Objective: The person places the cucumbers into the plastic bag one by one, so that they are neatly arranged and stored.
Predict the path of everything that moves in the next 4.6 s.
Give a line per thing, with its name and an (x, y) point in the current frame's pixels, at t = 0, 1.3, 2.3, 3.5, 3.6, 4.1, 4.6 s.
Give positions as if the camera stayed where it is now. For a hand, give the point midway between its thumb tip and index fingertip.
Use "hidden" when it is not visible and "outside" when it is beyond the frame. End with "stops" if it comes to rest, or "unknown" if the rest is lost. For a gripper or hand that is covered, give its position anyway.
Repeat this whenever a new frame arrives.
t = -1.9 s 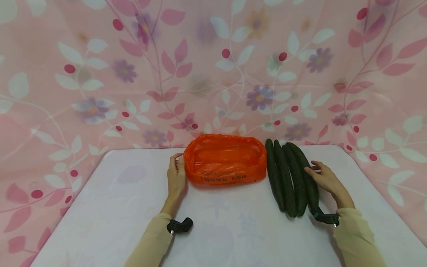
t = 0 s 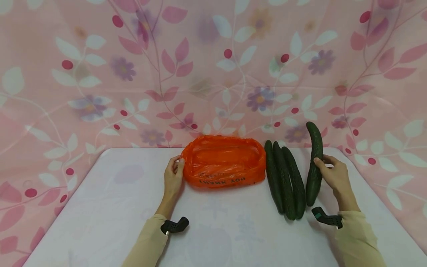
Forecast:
curved dark green cucumber: (316, 162) (319, 135) (309, 131) (283, 132) (280, 132) (271, 134) (262, 136)
right hand: (319, 158) (317, 137) (307, 132) (281, 134) (279, 134) (269, 136) (262, 139)

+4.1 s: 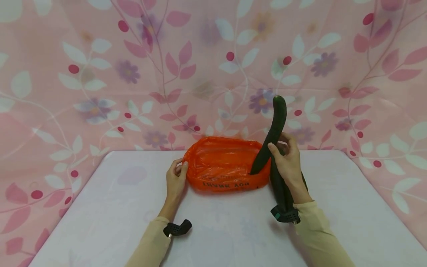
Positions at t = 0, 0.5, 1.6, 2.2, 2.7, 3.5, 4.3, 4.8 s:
curved dark green cucumber: (274, 136) (265, 138) (245, 147) (235, 151) (229, 154) (224, 162) (222, 168) (223, 173)
right hand: (273, 139) (266, 141) (247, 151) (238, 154) (233, 157) (228, 164) (226, 168) (225, 172)

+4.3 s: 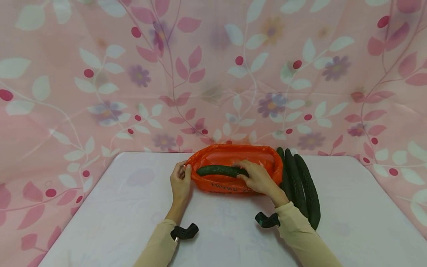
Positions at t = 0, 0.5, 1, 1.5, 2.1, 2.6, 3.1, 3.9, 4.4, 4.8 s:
right hand: (234, 172) (232, 176) (231, 178) (232, 179) (234, 176) (239, 170) (248, 166) (275, 155) (286, 154) (295, 155)

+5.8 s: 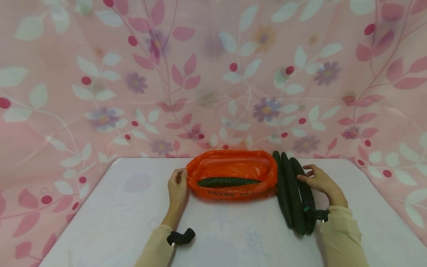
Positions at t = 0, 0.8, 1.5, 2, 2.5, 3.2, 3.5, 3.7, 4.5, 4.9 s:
long dark green cucumber: (306, 194) (305, 192) (306, 192) (308, 187) (310, 178) (314, 164) (319, 156) (323, 152) (326, 143) (326, 139)
right hand: (301, 173) (301, 177) (303, 178) (304, 170) (307, 160) (315, 148) (323, 143) (326, 140) (329, 137) (331, 133)

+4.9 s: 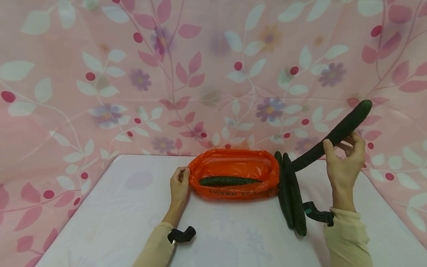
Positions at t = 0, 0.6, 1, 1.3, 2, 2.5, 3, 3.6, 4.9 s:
long dark green cucumber: (331, 139) (325, 139) (316, 139) (310, 139) (292, 142) (284, 145) (277, 147) (269, 151) (248, 157)
right hand: (335, 135) (330, 134) (320, 135) (313, 136) (294, 139) (285, 142) (278, 144) (267, 149) (246, 159)

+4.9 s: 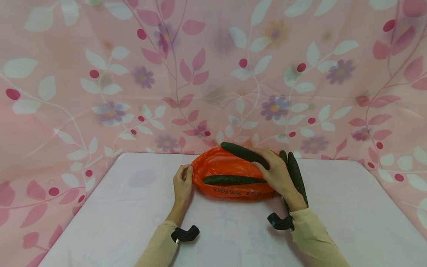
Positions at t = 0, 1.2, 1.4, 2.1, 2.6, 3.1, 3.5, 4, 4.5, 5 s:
long dark green cucumber: (252, 156) (238, 165) (237, 167) (235, 168) (234, 171) stops
right hand: (251, 158) (237, 166) (235, 167) stops

